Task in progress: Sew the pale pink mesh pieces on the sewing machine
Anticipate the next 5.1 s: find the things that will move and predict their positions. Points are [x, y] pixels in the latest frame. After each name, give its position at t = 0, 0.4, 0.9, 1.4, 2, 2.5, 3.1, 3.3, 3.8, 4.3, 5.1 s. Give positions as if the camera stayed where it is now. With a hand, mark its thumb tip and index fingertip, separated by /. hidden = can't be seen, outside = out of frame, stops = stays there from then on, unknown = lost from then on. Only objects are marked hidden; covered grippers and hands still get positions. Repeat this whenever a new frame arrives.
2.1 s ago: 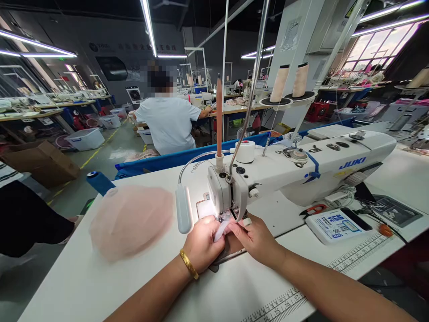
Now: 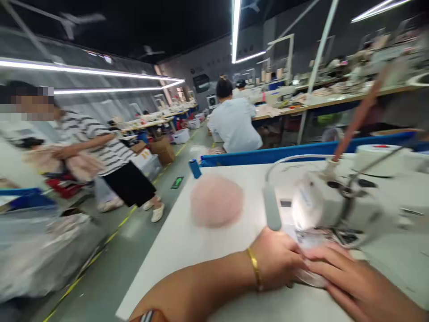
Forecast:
sheer pale pink mesh piece: [308, 259] [306, 250] [305, 246] [305, 248] [302, 246] [300, 240] [296, 236] [301, 247] [309, 257] stops
left hand: [300, 273]/[302, 270] [290, 255]/[300, 273] [287, 244]/[296, 258] [291, 252]/[294, 270] [292, 248]/[297, 259] [290, 239]/[294, 250] [297, 250]/[290, 235] [296, 249]/[280, 246] [289, 248]/[295, 258] [292, 245]/[299, 258] [298, 252]/[305, 265]

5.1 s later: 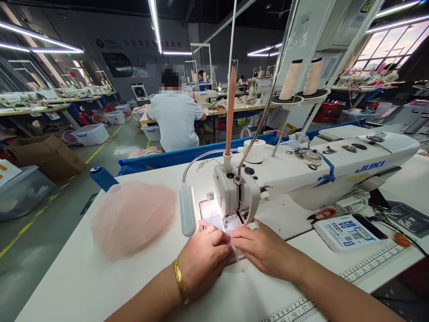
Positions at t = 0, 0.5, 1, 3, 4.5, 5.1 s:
sheer pale pink mesh piece: [234, 248] [232, 241] [232, 239] [209, 266] [227, 263] [228, 266]
right hand: [245, 243]/[236, 250] [248, 240]/[237, 246] [248, 241]/[243, 250] [225, 261]/[214, 264] [231, 240]/[230, 242] [235, 239]/[234, 247]

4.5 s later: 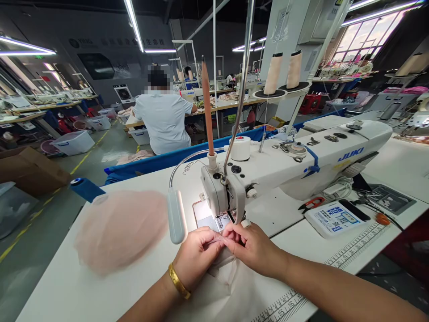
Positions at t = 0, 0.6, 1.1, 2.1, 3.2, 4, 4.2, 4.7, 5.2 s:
sheer pale pink mesh piece: [223, 264] [224, 268] [223, 267] [224, 267] [228, 258] [225, 246] [225, 244] [222, 238] [222, 239]
left hand: [223, 240]/[224, 250] [224, 244]/[229, 245] [226, 241]/[219, 246] [223, 240]/[217, 251] [218, 245]/[224, 246] [214, 240]/[221, 236] [230, 271]/[223, 245] [212, 245]/[218, 241] [220, 240]/[218, 254]
right hand: [225, 241]/[225, 243] [230, 239]/[229, 247] [229, 238]/[228, 246] [231, 237]/[232, 246] [234, 235]/[224, 241] [235, 232]/[226, 234] [241, 240]/[227, 240] [232, 233]/[227, 239] [234, 234]/[232, 241]

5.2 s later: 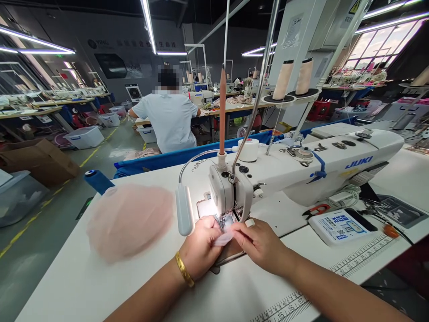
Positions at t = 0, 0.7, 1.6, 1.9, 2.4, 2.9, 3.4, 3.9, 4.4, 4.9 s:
left hand: [223, 239]/[220, 252] [216, 247]/[226, 251] [218, 240]/[225, 247] [219, 237]/[223, 244] [219, 236]/[223, 236] [211, 235]/[212, 240] [218, 246]/[222, 248] [220, 246]/[223, 254] [222, 246]/[228, 251] [219, 244]/[226, 250]
right hand: [237, 234]/[234, 240] [241, 241]/[242, 249] [243, 237]/[238, 244] [242, 234]/[237, 240] [244, 227]/[232, 228] [253, 221]/[244, 225] [244, 242]/[238, 249] [243, 243]/[235, 249] [244, 242]/[231, 246] [241, 239]/[236, 243]

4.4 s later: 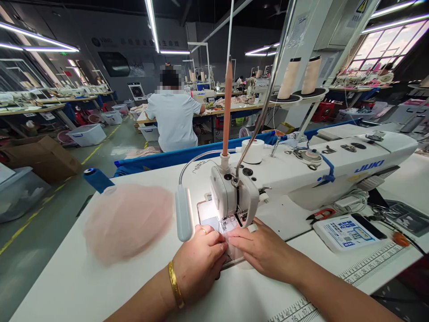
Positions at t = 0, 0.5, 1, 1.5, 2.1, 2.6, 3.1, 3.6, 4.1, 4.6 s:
sheer pale pink mesh piece: [231, 245] [231, 241] [228, 230] [230, 238] [231, 239] [225, 230] [222, 226] [211, 224] [165, 236] [66, 264]
left hand: [222, 250]/[229, 255] [220, 247]/[227, 254] [227, 248]/[226, 239] [223, 242]/[227, 251] [225, 247]/[228, 258] [219, 236]/[225, 242] [215, 229]/[223, 233] [217, 194]/[214, 194] unknown
right hand: [246, 246]/[232, 249] [243, 243]/[237, 247] [239, 233]/[234, 242] [240, 245]/[244, 253] [242, 242]/[245, 250] [240, 243]/[230, 244] [240, 235]/[228, 234] [241, 235]/[228, 231] outside/[160, 307] [79, 260]/[122, 243]

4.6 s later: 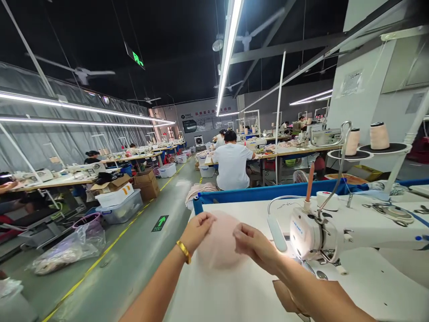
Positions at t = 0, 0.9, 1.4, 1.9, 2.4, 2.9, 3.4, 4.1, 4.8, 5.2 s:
stack of pale pink mesh pieces: [220, 241] [242, 265] [244, 268] [246, 272] [254, 276] [250, 276] [252, 277] [252, 276] [253, 276] [255, 283]
red-handled thread snips: outside outside [418, 294] [373, 289] [344, 289] [295, 288] [289, 290] [288, 289] [291, 289] [288, 316]
left hand: [218, 217]/[216, 223] [221, 246]/[220, 247] unknown
right hand: [237, 235]/[241, 239] [252, 234]/[248, 224] [407, 288]/[398, 282] [400, 303]/[376, 289] [367, 300]/[364, 307] [300, 289]/[303, 297] [292, 288]/[299, 297] [295, 289]/[301, 301] [295, 289]/[304, 301] [292, 317]/outside

